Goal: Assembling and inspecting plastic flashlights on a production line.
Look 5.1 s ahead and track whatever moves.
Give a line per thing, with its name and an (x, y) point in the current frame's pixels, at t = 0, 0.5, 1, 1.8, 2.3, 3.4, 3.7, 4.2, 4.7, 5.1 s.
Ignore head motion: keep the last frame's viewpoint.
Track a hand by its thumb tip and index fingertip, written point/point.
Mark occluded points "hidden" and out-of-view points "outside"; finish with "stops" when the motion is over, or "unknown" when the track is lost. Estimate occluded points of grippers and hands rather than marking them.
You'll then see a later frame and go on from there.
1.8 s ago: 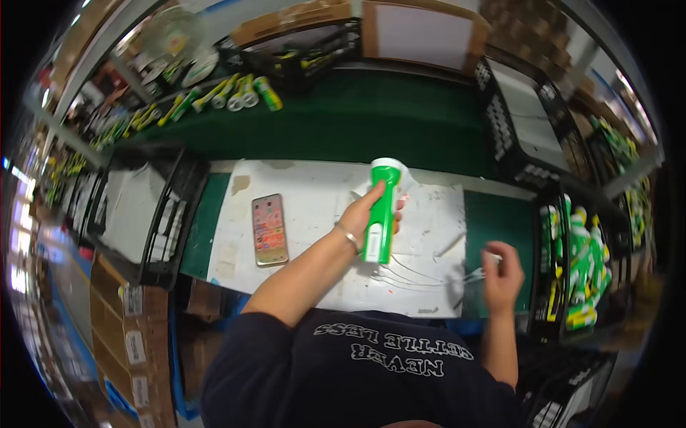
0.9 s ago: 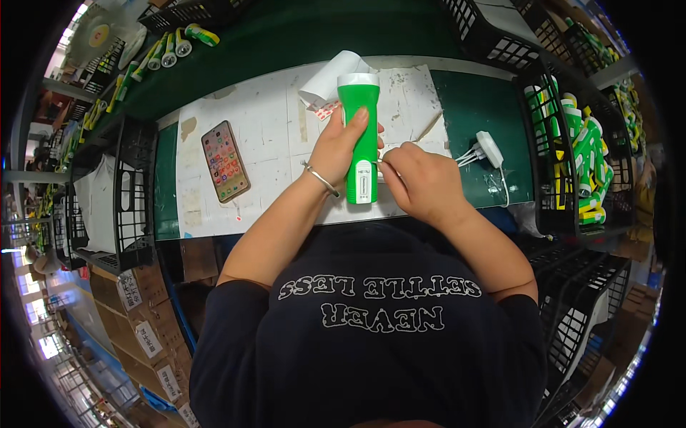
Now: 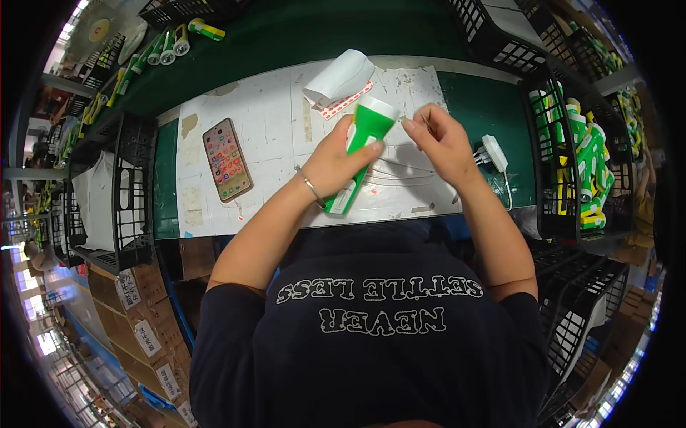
green and yellow flashlight: (359, 153) (358, 153) (341, 129) (370, 135) (368, 130) (373, 131) (316, 107) (371, 114) (602, 150) (593, 147)
white multi-head charging cable: (407, 174) (407, 174) (392, 167) (409, 172) (406, 173) (408, 172) (393, 175) (407, 173) stops
left hand: (379, 149)/(368, 122) (325, 193)/(326, 157) (348, 163)/(330, 132) (374, 169)/(359, 135) (365, 161)/(348, 121) (370, 161)/(356, 122) (324, 122)/(318, 109) (358, 126)/(356, 97) (202, 159)/(179, 143) (230, 185)/(198, 160)
right hand: (401, 133)/(412, 129) (401, 163)/(390, 113) (377, 139)/(379, 136) (388, 142)/(389, 165) (391, 141)/(398, 166) (391, 136)/(392, 161) (390, 163)/(395, 165) (375, 175)/(389, 131) (590, 170)/(603, 172) (587, 167)/(598, 171)

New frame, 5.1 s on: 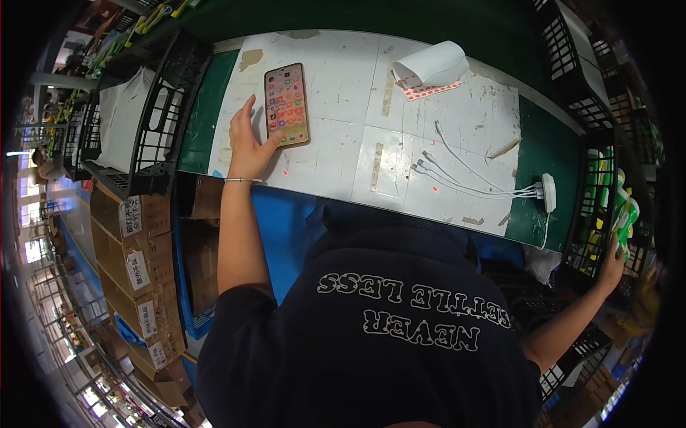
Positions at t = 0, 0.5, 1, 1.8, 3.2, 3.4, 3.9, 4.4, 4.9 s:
green and yellow flashlight: outside outside outside outside (489, 153) (485, 149) (497, 171) (502, 188) (493, 190)
left hand: (280, 134)/(253, 98) (284, 139)/(257, 100) (308, 134)/(272, 91) outside (444, 105)/(456, 122) (450, 104)/(459, 117) (452, 109)/(469, 125) (474, 121)/(477, 116) (476, 129)/(480, 123)
right hand: (614, 238)/(620, 245) (615, 242)/(620, 244) (611, 237)/(614, 238) (598, 242)/(600, 245) (476, 199)/(473, 195) (481, 181)/(483, 183) (446, 201)/(430, 193) (435, 215)/(418, 218) (424, 212)/(416, 226)

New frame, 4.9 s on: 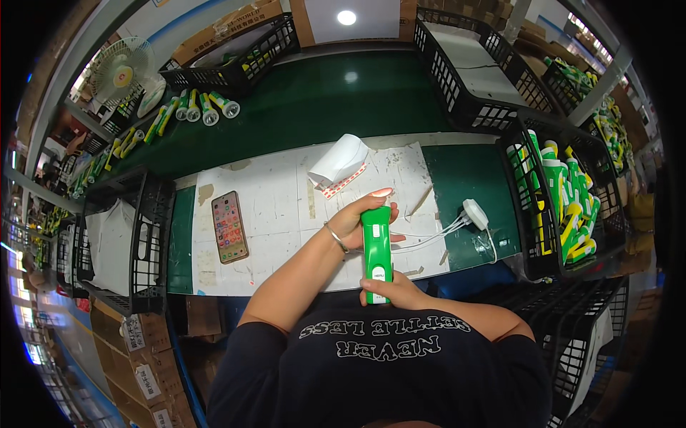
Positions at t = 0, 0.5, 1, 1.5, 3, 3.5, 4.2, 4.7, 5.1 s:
green and yellow flashlight: (376, 248) (375, 236) (357, 221) (355, 223) (346, 226) (332, 208) (359, 206) (368, 216) (377, 235)
white multi-head charging cable: (422, 240) (422, 240) (422, 240) (422, 240) (422, 240) (387, 244) (392, 243) (408, 245) (408, 245)
left hand: (381, 200)/(389, 191) (367, 213)/(381, 219) (357, 199)/(363, 195) (359, 199)/(364, 194) (324, 256)/(326, 228) (345, 235)/(329, 203) (356, 228)/(347, 192) (365, 240)/(356, 201) (372, 266)/(377, 229)
right hand: (361, 282)/(362, 294) (373, 261)/(369, 273) (383, 237)/(385, 234) (375, 244)/(380, 238) (390, 238)/(380, 191) (365, 215)/(371, 212) (377, 213)/(380, 218) (399, 190)/(397, 180) (385, 201)/(388, 207)

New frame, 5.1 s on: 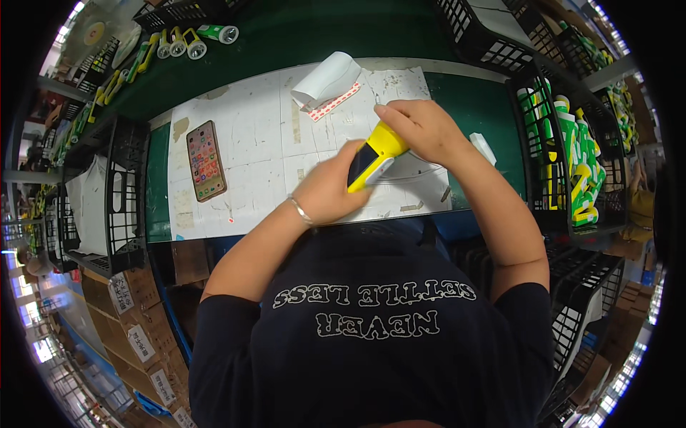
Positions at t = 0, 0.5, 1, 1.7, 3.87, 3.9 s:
green and yellow flashlight: (376, 156) (385, 149) (354, 160) (369, 137) (361, 127) (360, 129)
left hand: (367, 196)/(373, 154) (373, 176)/(372, 127) (352, 126)/(365, 134) (353, 108)/(376, 109) (352, 94)/(375, 108) (351, 95)/(375, 110)
right hand: (385, 120)/(387, 129) (399, 108)/(398, 120) (402, 145)/(388, 161) (376, 181)/(380, 177) (358, 185)/(363, 184) (359, 185)/(364, 187)

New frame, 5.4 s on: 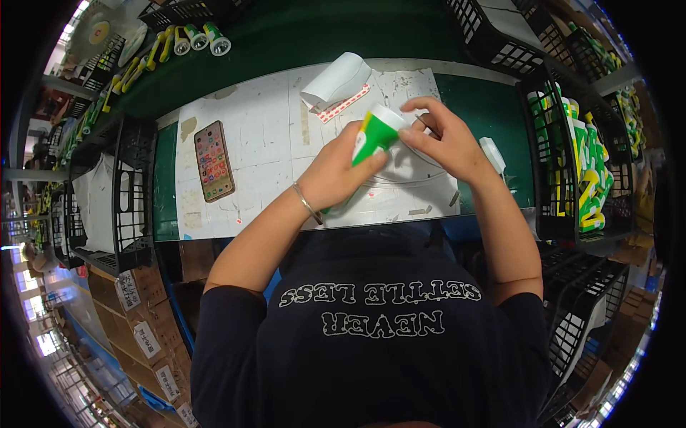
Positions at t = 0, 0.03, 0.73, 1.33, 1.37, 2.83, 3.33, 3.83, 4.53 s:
green and yellow flashlight: (370, 147) (373, 148) (342, 145) (361, 134) (364, 135) (590, 148) (575, 144) (589, 124) hidden
green and yellow flashlight: (215, 39) (215, 39) (215, 39) (215, 39) (215, 39) (224, 37) (224, 39) (375, 156) (362, 138)
thin metal pick tool: hidden hidden hidden (404, 117) (404, 117) hidden hidden hidden (413, 161)
left hand: (384, 159)/(373, 128) (381, 164)/(373, 130) (356, 166)/(347, 139) (373, 156)/(355, 121) (374, 156)/(355, 120) (250, 49)/(234, 37) (212, 17)/(199, 6) (358, 120)/(384, 129) (353, 106)/(375, 119)
right hand: (402, 135)/(406, 124) (402, 144)/(402, 124) (392, 118)/(401, 103) (385, 133)/(388, 136) (385, 134)/(389, 137) (581, 163)/(586, 178) (565, 159)/(591, 147) (575, 118)/(591, 116) (408, 172)/(414, 163)

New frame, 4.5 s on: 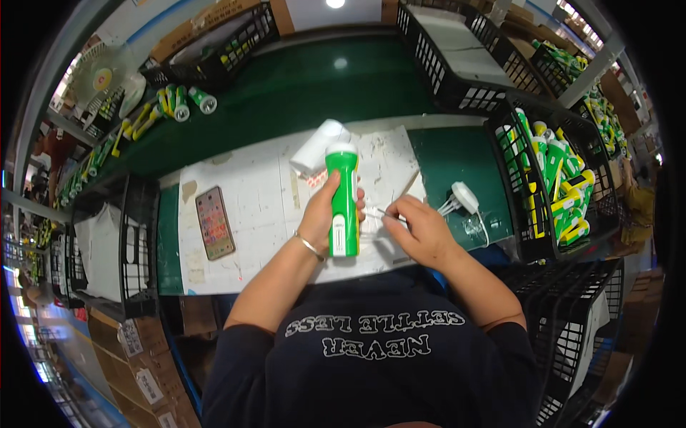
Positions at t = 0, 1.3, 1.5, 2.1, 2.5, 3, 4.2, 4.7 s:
green and yellow flashlight: (343, 201) (341, 202) (340, 209) (312, 203) (337, 191) (339, 190) (553, 154) (554, 151)
green and yellow flashlight: (202, 100) (202, 100) (202, 100) (202, 100) (202, 100) (202, 100) (216, 88) (220, 79)
white multi-head charging cable: (377, 216) (377, 216) (377, 216) (377, 228) (390, 224) (386, 226) (394, 237) (394, 237)
thin metal pick tool: (390, 215) hidden hidden hidden (378, 176) (379, 180) hidden hidden
left hand: (335, 171)/(354, 180) (354, 213)/(342, 188) (326, 231)/(327, 204) (325, 224)/(311, 200) (348, 219)/(331, 184) (339, 214)/(324, 175) (253, 97)/(231, 84) (217, 101)/(217, 88)
right hand: (386, 225)/(391, 216) (371, 207)/(373, 171) (379, 218)/(371, 174) (346, 201)/(352, 188) (359, 193)/(363, 195) (358, 193)/(363, 198) (561, 176)/(563, 178) (567, 174)/(571, 173)

